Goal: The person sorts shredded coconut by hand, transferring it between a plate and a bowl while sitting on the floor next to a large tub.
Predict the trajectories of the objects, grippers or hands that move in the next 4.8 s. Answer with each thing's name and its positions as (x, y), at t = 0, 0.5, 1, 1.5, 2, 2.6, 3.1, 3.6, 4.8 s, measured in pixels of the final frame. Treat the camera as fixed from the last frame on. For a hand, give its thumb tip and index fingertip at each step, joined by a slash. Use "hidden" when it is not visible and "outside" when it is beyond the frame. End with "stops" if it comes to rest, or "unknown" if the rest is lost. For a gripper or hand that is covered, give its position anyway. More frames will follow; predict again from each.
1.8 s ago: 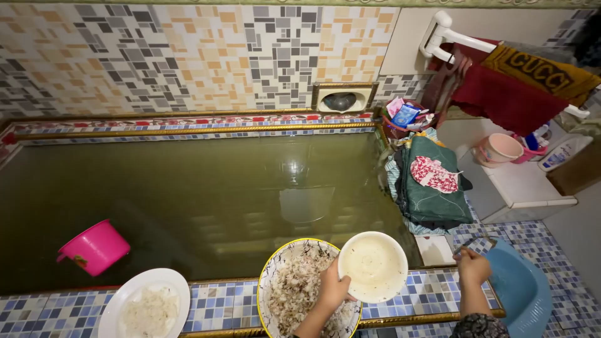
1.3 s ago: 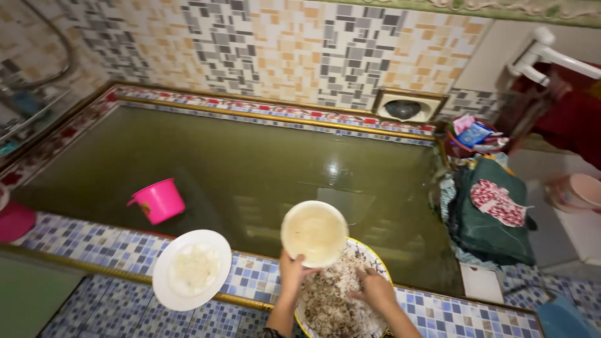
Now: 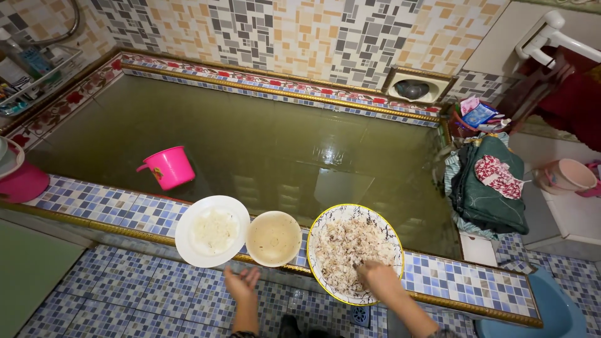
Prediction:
white plate: (212, 231) (211, 234) (209, 234) (209, 234) (209, 234) (209, 234) (213, 234) (229, 225) (240, 233)
portion of white shredded coconut: (214, 231) (213, 233) (211, 234) (211, 234) (211, 234) (211, 234) (215, 234) (231, 229) (241, 229)
left hand: (226, 267)/(230, 271) (220, 262)/(202, 258) (223, 262)/(224, 263) (245, 259)/(249, 258) (268, 259)/(254, 253) (213, 264)/(216, 264) (214, 263)/(199, 255) (222, 264)/(204, 244) (242, 266)/(223, 253)
right hand: (362, 280)/(358, 268) (351, 276)/(354, 259) (381, 269)/(382, 245) (376, 248)/(376, 238) (369, 251)/(367, 247) (373, 250)/(376, 249) (377, 250)/(374, 230) (293, 246)/(290, 223) (272, 221)/(271, 216)

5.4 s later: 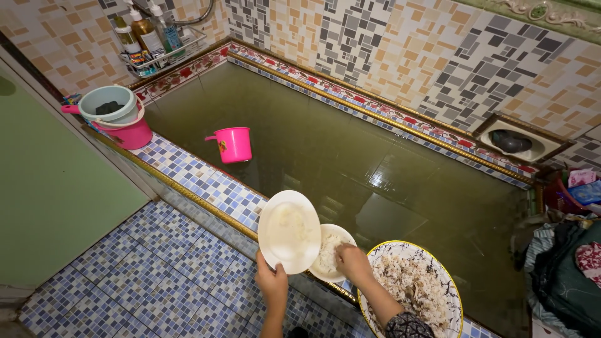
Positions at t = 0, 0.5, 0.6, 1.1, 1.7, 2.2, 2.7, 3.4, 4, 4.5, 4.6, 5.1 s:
white plate: (289, 232) (317, 231) (322, 230) (322, 225) (334, 225) (336, 233) (338, 228) (342, 228) (332, 229) (326, 228) (323, 227) (260, 225)
portion of white shredded coconut: (325, 253) (331, 267) (331, 267) (331, 267) (325, 260) stops
left hand: (278, 265)/(265, 246) (297, 259)/(293, 232) (301, 257)/(299, 230) (297, 247)/(298, 221) (305, 247)/(308, 227) (307, 253)/(310, 230) (310, 254)/(310, 233) (312, 253)/(311, 232) (301, 254)/(301, 235) (298, 252)/(295, 232) (296, 251)/(293, 232) (264, 256)/(248, 248)
right hand: (339, 252)/(338, 248) (320, 216)/(325, 205) (315, 220)/(318, 206) (342, 236)/(334, 215) (333, 259)/(322, 242) (345, 253)/(341, 234) (342, 255)/(336, 232) (346, 253)/(348, 245) (346, 256)/(340, 238) (342, 252)/(340, 248) (343, 250)/(344, 247) (345, 240)/(351, 249)

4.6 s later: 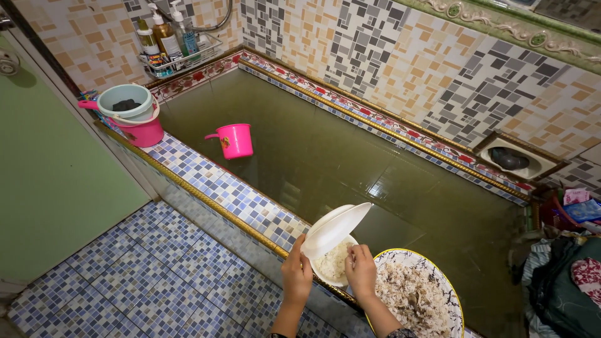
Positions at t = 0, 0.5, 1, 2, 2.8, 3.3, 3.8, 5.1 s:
small cream bowl: (335, 260) (335, 260) (335, 260) (369, 272) (419, 295) (421, 295) (410, 288) (407, 269)
white plate: (334, 230) (269, 227) (283, 225) stops
portion of white shredded coconut: (332, 263) (332, 263) (332, 263) (367, 275) (408, 280) (409, 294) (406, 298) (400, 286)
left hand: (304, 253)/(302, 234) (269, 258)/(253, 250) (280, 265)/(277, 265) (349, 266)/(350, 258) (405, 290)/(399, 270) (406, 271)/(404, 264) (401, 263)/(401, 262) (410, 268)/(404, 241)
right hand: (349, 256)/(350, 253) (350, 247)/(355, 256) (331, 274)/(335, 250) (382, 273)/(386, 260) (402, 287)/(424, 282) (398, 296)/(398, 286) (416, 298)/(414, 273) (407, 323)/(400, 294)

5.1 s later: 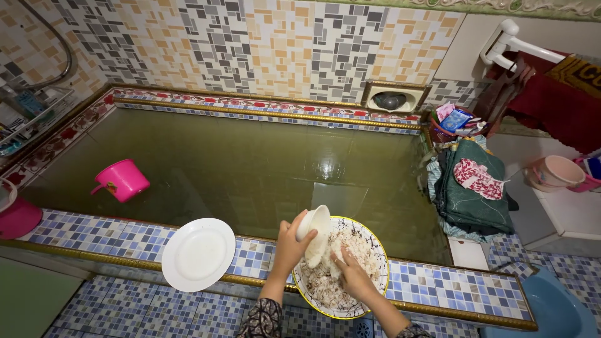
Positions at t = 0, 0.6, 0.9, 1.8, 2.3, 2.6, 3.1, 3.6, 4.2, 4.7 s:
small cream bowl: (316, 235) (328, 239) (330, 236) (332, 235) (326, 235) (324, 233) (325, 236) (338, 238) (336, 227) (325, 221)
portion of white shredded coconut: (316, 252) (323, 249) (326, 243) (329, 228) (323, 233) (320, 232) (322, 237) (329, 233) (338, 227) (327, 251)
left hand: (316, 233)/(305, 212) (309, 223)/(314, 216) (308, 220)/(315, 218) (305, 217)/(314, 217) (301, 218)/(307, 216) (302, 218)/(310, 211) (309, 225)/(312, 210) (330, 236)/(330, 212) (324, 227)/(324, 202) (321, 224)/(318, 198)
right hand: (345, 276)/(331, 255) (326, 232)/(324, 216) (333, 240)/(323, 230) (325, 253)/(311, 242) (335, 252)/(321, 248) (328, 263)/(312, 249) (341, 271)/(327, 244) (343, 248)/(339, 226) (332, 245)/(326, 232) (352, 254)/(336, 237)

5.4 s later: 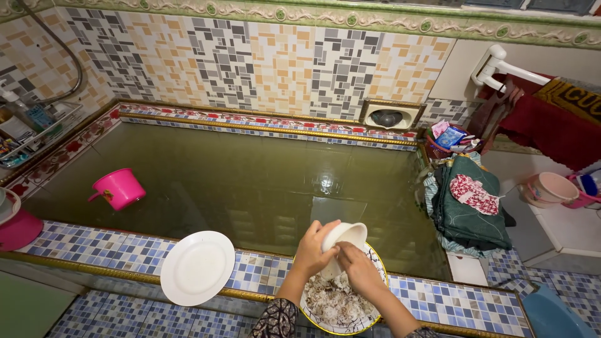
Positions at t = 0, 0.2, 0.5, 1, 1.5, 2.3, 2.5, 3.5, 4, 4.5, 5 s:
small cream bowl: (343, 245) (333, 239) (336, 245) (338, 237) (327, 231) (277, 236) (266, 254) (263, 266) stops
portion of white shredded coconut: (333, 276) (332, 269) (339, 271) (339, 271) (339, 271) (339, 271) (335, 264) (338, 270) (332, 266) stops
left hand: (337, 248)/(336, 221) (329, 243)/(325, 217) (331, 246)/(328, 220) (332, 242)/(323, 214) (318, 240)/(305, 212) (259, 251)/(262, 246) (251, 269)/(251, 263) (247, 305)/(257, 306) (300, 292)/(297, 293) stops
right hand: (344, 261)/(337, 249) (348, 278)/(337, 266) (365, 262)/(356, 238) (351, 281)/(344, 256) (352, 272)/(355, 271) (333, 293)/(332, 265) (333, 283)/(328, 270) (346, 318)/(328, 305) (345, 284)/(337, 271) (341, 303)/(339, 292) (350, 270)/(359, 264)

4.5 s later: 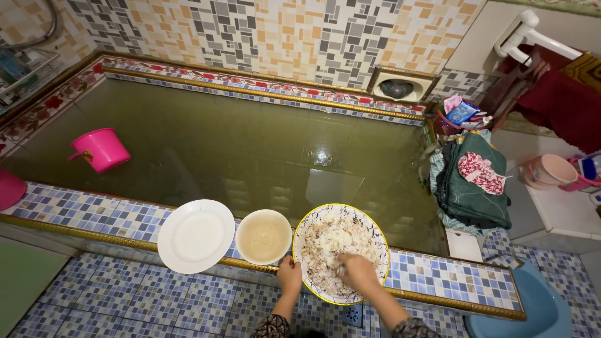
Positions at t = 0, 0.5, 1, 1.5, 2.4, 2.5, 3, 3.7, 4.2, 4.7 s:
right hand: (339, 274)/(338, 264) (349, 244)/(359, 238) (356, 257)/(350, 247) (353, 256)/(356, 252) (355, 249)/(358, 241) (351, 251)/(354, 244) (348, 251)/(346, 247) (340, 263)/(334, 252) (366, 239)/(364, 236) (367, 244)/(365, 237)

